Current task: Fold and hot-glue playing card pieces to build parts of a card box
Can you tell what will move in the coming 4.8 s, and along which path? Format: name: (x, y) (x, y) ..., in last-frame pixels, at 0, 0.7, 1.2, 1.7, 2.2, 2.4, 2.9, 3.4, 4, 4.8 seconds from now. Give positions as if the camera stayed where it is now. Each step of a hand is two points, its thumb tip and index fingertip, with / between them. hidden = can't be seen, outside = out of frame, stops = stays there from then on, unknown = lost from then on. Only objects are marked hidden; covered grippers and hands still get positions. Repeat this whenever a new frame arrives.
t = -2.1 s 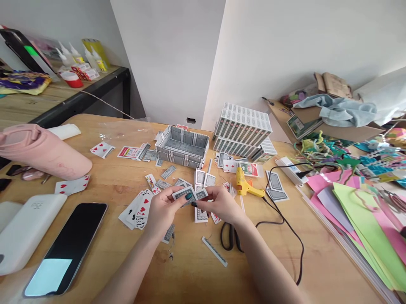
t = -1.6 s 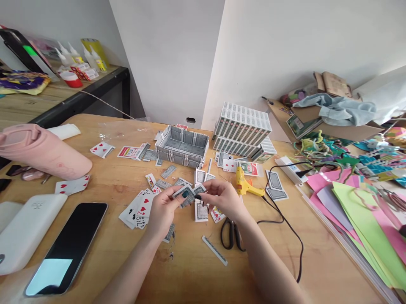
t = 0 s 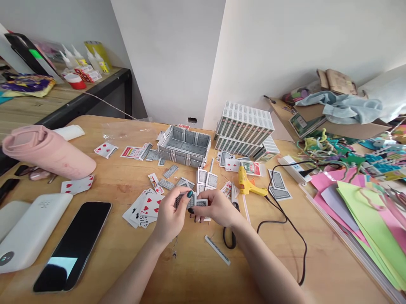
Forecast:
cut card piece with patterned back: (187, 199) (187, 197) (169, 184) (164, 184) (163, 187) (165, 189) (179, 198) stops
square card piece with patterned back: (201, 203) (201, 199) (186, 194) (184, 188) stops
three of spades card piece: (213, 181) (213, 181) (213, 181) (213, 181) (200, 174) (200, 180) (198, 186) (209, 184) (194, 201) (202, 192)
yellow hot glue gun: (246, 183) (246, 183) (246, 183) (246, 183) (246, 183) (246, 183) (246, 183) (246, 183) (246, 183) (268, 163)
left hand: (190, 194)/(193, 194) (189, 192)/(189, 188) (176, 184)/(168, 174) (171, 182)/(163, 173) (170, 182)/(163, 180) (173, 183)/(168, 180) (186, 188)/(188, 187) (189, 194)/(191, 190) (191, 197)/(194, 187) (194, 186)/(192, 184)
right hand: (190, 211)/(193, 212) (191, 206)/(194, 206) (192, 205)/(192, 205) (189, 199)/(185, 183) (193, 181)/(202, 171) (195, 189)/(203, 173) (198, 198)/(197, 173) (211, 172)/(199, 177) (197, 185)/(197, 205) (261, 177)/(258, 167)

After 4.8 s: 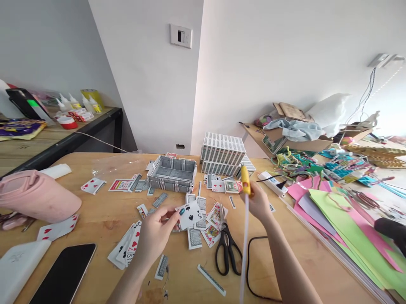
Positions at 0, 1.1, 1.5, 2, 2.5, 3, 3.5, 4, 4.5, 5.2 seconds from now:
cut card piece with patterned back: (171, 222) (171, 222) (171, 222) (171, 222) (171, 222) (171, 222) (171, 222) (169, 218) (214, 185) (219, 188)
three of spades card piece: (189, 215) (189, 187) (189, 187) (189, 187) (188, 188) (176, 178) (170, 176) (173, 181) (184, 185) (193, 191)
yellow hot glue gun: (246, 181) (230, 185) (233, 184) (236, 183) (233, 182) (235, 186) (235, 196) (235, 196) hidden hidden
left hand: (183, 211)/(182, 209) (175, 178)/(179, 178) (174, 179)/(178, 178) (174, 178)/(177, 178) (173, 178)/(177, 177) (161, 176)/(162, 173) (156, 175)/(157, 172) (160, 179)/(161, 178) (171, 180)/(175, 177) (184, 183)/(190, 179)
right hand: (244, 194)/(240, 185) (223, 196)/(215, 191) (226, 194)/(224, 201) (228, 193)/(225, 200) (227, 190)/(229, 199) (237, 196)/(238, 188) (195, 211)/(191, 205) (178, 220)/(178, 219) (217, 185)/(219, 181) (220, 183)/(219, 186)

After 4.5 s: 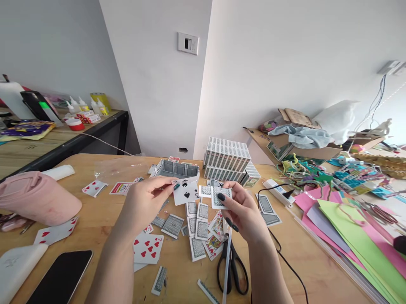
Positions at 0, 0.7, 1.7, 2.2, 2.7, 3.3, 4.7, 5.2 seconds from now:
cut card piece with patterned back: (221, 198) (226, 201) (228, 197) (228, 193) (228, 193) (228, 194) (224, 202) (221, 205)
three of spades card piece: (186, 192) (196, 199) (198, 202) (198, 202) (199, 203) (200, 205) (200, 212) (199, 219)
left hand: (173, 187)/(177, 183) (186, 191)/(193, 186) (190, 192)/(195, 188) (189, 192)/(195, 190) (189, 193)/(196, 190) (188, 194)/(198, 193) (202, 199)/(207, 200) (201, 206)/(202, 212)
right hand: (222, 195)/(223, 190) (225, 192)/(224, 195) (227, 188)/(226, 191) (226, 187)/(225, 191) (226, 188)/(225, 192) (226, 189)/(225, 192) (221, 198)/(217, 199) (219, 201)/(215, 205)

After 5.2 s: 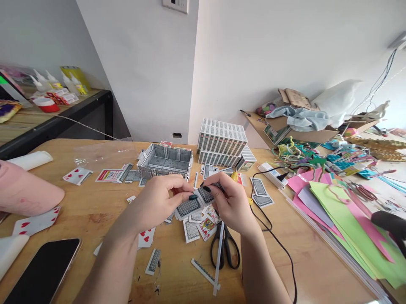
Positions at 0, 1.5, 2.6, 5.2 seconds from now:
cut card piece with patterned back: (209, 193) (211, 192) (218, 170) (205, 186)
three of spades card piece: (189, 206) (192, 203) (189, 173) (180, 171)
left hand: (190, 193)/(192, 199) (191, 191)/(194, 199) (197, 170)/(197, 168) (188, 168)/(187, 157)
right hand: (211, 187)/(206, 191) (209, 191)/(205, 191) (215, 171)/(212, 177) (208, 179)/(209, 186)

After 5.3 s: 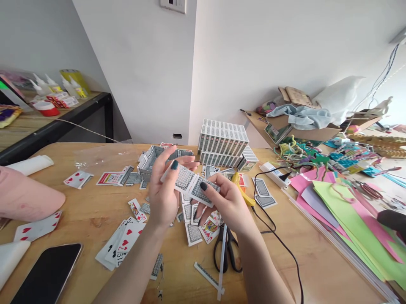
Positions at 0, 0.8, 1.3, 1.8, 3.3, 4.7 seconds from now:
cut card piece with patterned back: (204, 192) (196, 197) (199, 184) (198, 207) (180, 207) (205, 185)
three of spades card piece: (180, 177) (175, 180) (180, 166) (192, 175) (170, 181) (181, 181)
left hand: (178, 166)/(179, 151) (172, 164)/(178, 164) (185, 165)/(186, 162) (198, 173)/(198, 179) (164, 157)/(176, 159) unknown
right hand: (204, 184)/(206, 190) (196, 187)/(192, 202) (202, 180)/(194, 187) (200, 182)/(206, 196) (180, 200)/(180, 207) (207, 180)/(206, 184)

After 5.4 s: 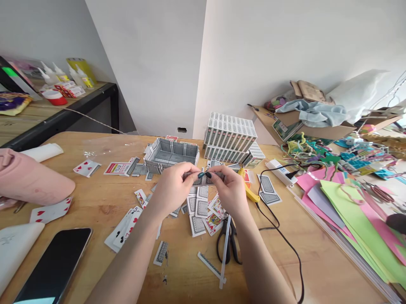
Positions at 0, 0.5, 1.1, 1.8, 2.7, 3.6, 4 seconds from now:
cut card piece with patterned back: (213, 178) (214, 178) (205, 210) (207, 213) (207, 213) hidden hidden
three of spades card piece: (199, 179) (201, 178) (197, 194) (200, 197) (200, 197) hidden hidden
yellow hot glue gun: (246, 185) (246, 185) (246, 185) (243, 176) (245, 181) (243, 186) (243, 186)
pile of face-up playing cards: (125, 230) (125, 230) (125, 230) (125, 230) (135, 229) (134, 235) (133, 235)
left hand: (198, 175)/(203, 176) (197, 173)/(202, 179) (165, 185)/(171, 187) (151, 197)/(150, 202) (139, 209)/(134, 211) (171, 234)/(183, 230) (173, 235)/(183, 226)
right hand: (211, 175)/(207, 175) (214, 175)/(211, 176) (208, 199)/(208, 202) (228, 180)/(232, 188) (219, 186)/(219, 190) (201, 201)/(197, 197) (199, 198)/(195, 197)

